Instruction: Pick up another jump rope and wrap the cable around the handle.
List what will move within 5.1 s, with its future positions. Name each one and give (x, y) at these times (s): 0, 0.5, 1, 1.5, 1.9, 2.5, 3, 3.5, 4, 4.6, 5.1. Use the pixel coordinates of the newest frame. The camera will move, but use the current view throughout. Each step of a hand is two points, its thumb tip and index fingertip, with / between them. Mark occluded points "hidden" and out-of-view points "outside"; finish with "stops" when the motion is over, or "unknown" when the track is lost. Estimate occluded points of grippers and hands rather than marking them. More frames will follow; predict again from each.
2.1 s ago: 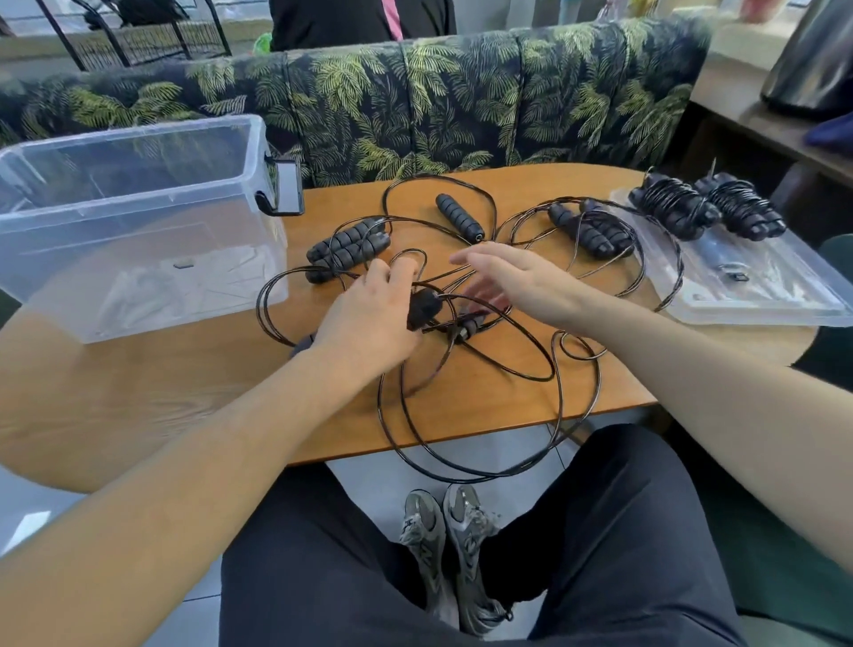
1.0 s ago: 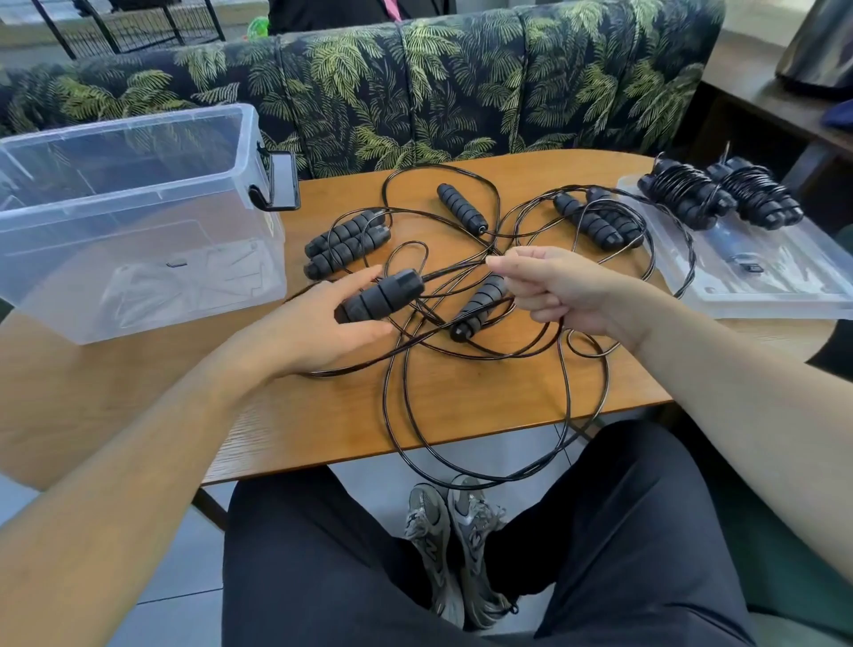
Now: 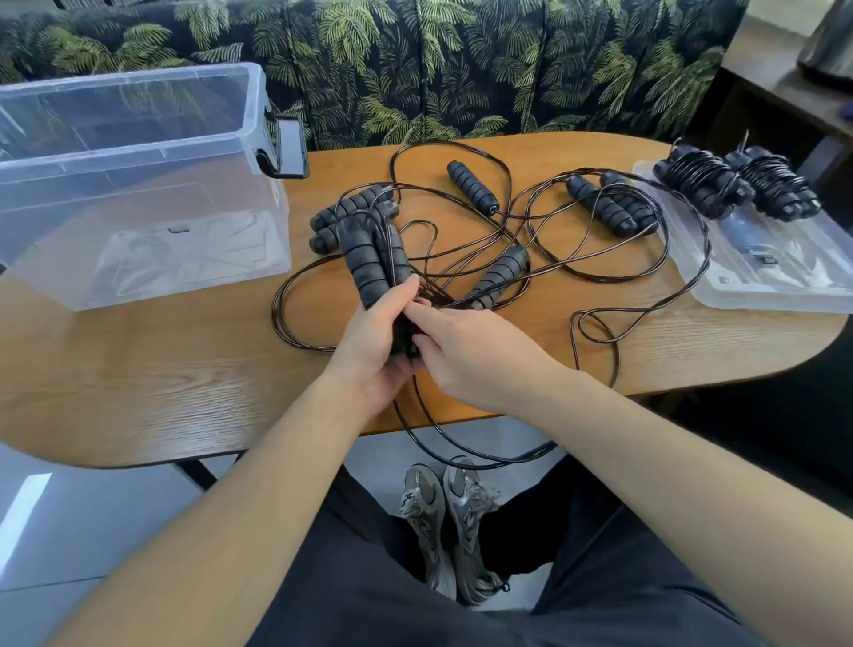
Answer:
black jump rope with foam handles: (378, 273) (308, 283) (342, 317) (387, 335) (351, 345) (285, 297) (295, 298) (298, 298) (295, 331) (272, 322) (293, 322)
left hand: (419, 280)/(420, 286) (341, 313)/(353, 309) (327, 375)/(330, 358) (355, 386)/(351, 348) (350, 357)/(340, 366) (309, 331)/(305, 316) (298, 335)/(311, 308) (298, 354)/(304, 329) (289, 341)/(300, 344) (257, 349)/(286, 331) (267, 345)/(288, 326)
right hand: (417, 330)/(406, 311) (387, 336)/(373, 338) (372, 332)/(386, 325) (352, 296)/(396, 270) (313, 312)/(334, 314) (356, 332)/(376, 349) (349, 326)/(377, 345) (338, 348)/(374, 359) (364, 228)/(338, 297) (332, 264)/(301, 332) (331, 347)/(371, 353)

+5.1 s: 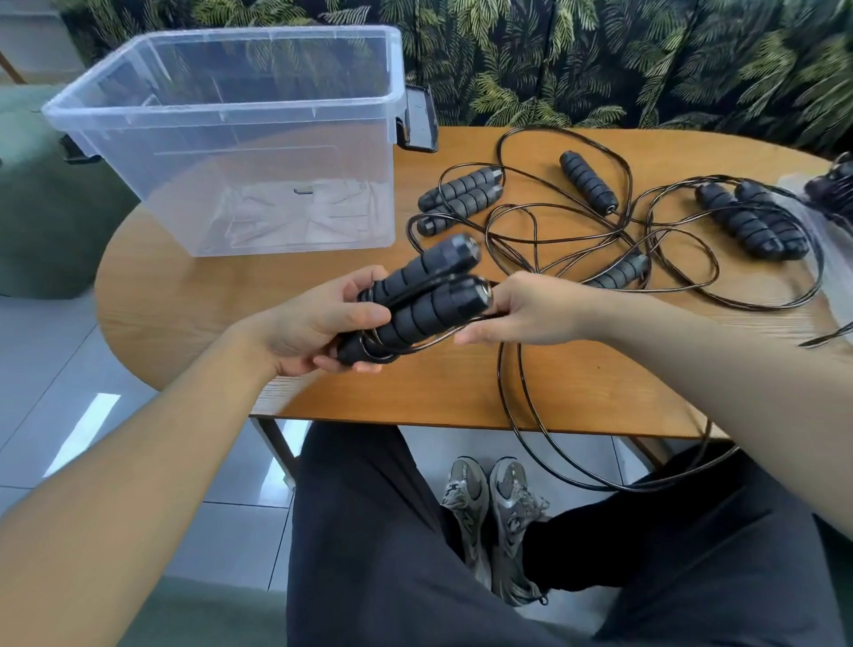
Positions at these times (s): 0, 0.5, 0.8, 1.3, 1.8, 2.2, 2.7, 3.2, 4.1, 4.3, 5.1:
black jump rope with foam handles: (416, 302) (446, 336) (447, 326) (390, 296) (389, 280) (405, 297) (442, 300) (458, 346) (419, 297) (423, 295) (408, 300)
left hand: (399, 323)/(404, 304) (435, 351)/(417, 319) (448, 346)/(431, 305) (401, 308)/(407, 293) (375, 274)/(380, 278) (395, 289)/(408, 285) (418, 290)/(449, 298) (463, 334)/(466, 320) (414, 289)/(428, 275) (407, 289)/(424, 270) (405, 280)/(427, 290)
right hand: (452, 334)/(484, 345) (450, 294)/(486, 287) (432, 284)/(450, 287) (395, 300)/(418, 323) (407, 334)/(440, 352) (464, 333)/(454, 347) (507, 323)/(498, 338) (489, 301)/(485, 304) (447, 290)/(427, 277) (459, 309)/(464, 312) (492, 332)/(486, 357)

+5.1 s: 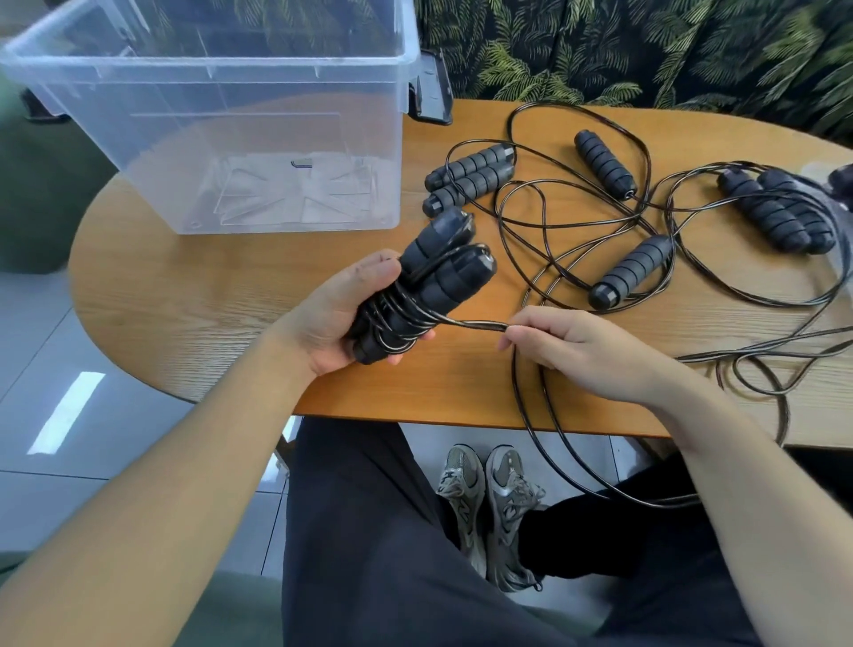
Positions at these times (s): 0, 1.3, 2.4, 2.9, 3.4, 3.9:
black jump rope with foam handles: (418, 289) (436, 307) (453, 305) (468, 296) (492, 353) (455, 312)
left hand: (420, 268)/(438, 278) (438, 297)/(454, 285) (451, 284)/(455, 294) (485, 278)/(491, 288) (526, 329)/(524, 304) (462, 283)/(482, 281)
right hand: (508, 325)/(501, 352) (458, 297)/(434, 260) (533, 301)/(563, 331) (539, 262)/(555, 280) (495, 303)/(526, 296) (496, 263)/(482, 269)

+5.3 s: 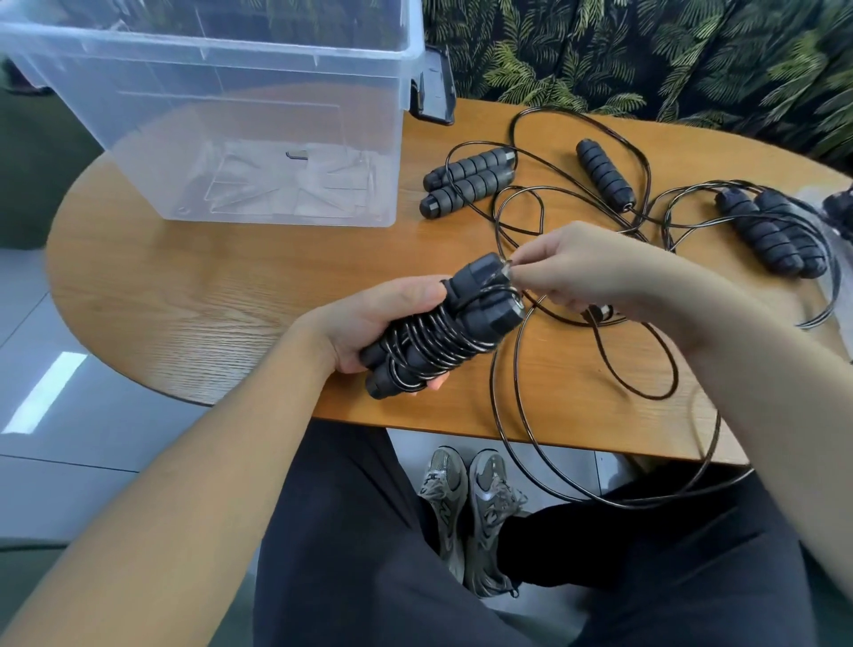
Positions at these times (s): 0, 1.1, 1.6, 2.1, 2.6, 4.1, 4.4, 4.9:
black jump rope with foam handles: (440, 330) (439, 313) (443, 322) (426, 293) (434, 306) (442, 318) (443, 314) (457, 319)
left hand: (465, 301)/(491, 324) (446, 280)/(475, 287) (474, 289)/(474, 292) (442, 255)/(440, 248) (457, 269)/(455, 261) (462, 274)/(471, 273) (460, 265)/(465, 268) (479, 268)/(485, 271)
right hand: (493, 280)/(497, 297) (491, 300)/(497, 293) (532, 323)/(523, 319) (600, 249)/(612, 216) (572, 220)/(586, 210) (491, 269)/(505, 268) (501, 282)/(489, 253) (515, 275)/(511, 265)

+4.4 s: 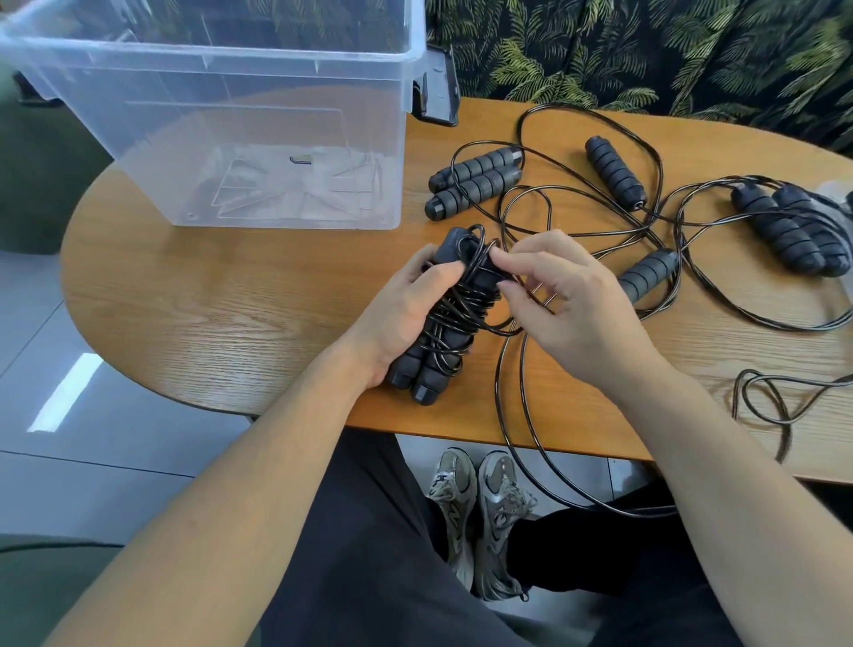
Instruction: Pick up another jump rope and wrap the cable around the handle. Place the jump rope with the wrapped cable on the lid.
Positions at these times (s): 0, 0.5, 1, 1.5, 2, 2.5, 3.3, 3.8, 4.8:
black jump rope with foam handles: (448, 317) (454, 322) (458, 328) (459, 293) (480, 272) (550, 243) (831, 284) outside outside
left hand: (464, 268)/(469, 271) (484, 270)/(491, 273) (498, 277)/(493, 284) (521, 272)/(496, 258) (539, 294)/(513, 247) (636, 280)/(608, 182) outside outside (708, 273)/(720, 263)
right hand: (506, 284)/(493, 255) (521, 278)/(516, 267) (523, 279)/(506, 253) (538, 262)/(542, 277) (608, 248)/(603, 260) (695, 246)/(714, 244) outside outside (842, 327)/(828, 304)

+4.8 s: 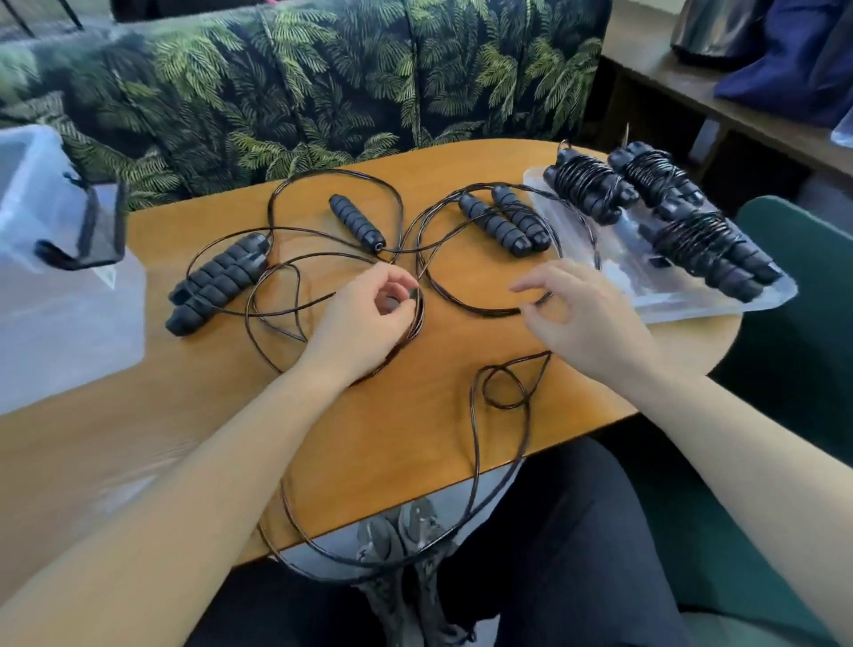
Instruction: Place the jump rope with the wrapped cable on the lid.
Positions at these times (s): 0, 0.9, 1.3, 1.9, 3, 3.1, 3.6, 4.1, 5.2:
black jump rope with foam handles: (389, 302) (348, 310) (340, 286) (347, 322) (349, 332) (357, 338) (355, 365) (392, 364) (356, 395)
left hand: (414, 301)/(417, 290) (324, 332)/(321, 284) (312, 293)/(313, 271) (333, 337)/(330, 303) (284, 272)/(301, 283) (274, 281)/(291, 288) (301, 297)/(357, 243) (401, 397)/(418, 326) (377, 421)/(368, 335)
right hand: (526, 307)/(512, 290) (404, 301)/(409, 268) (408, 256)/(402, 253) (425, 284)/(412, 268) (434, 285)/(424, 286) (440, 276)/(427, 278) (445, 329)/(449, 339) (441, 370)/(442, 378) (360, 379)/(395, 402)

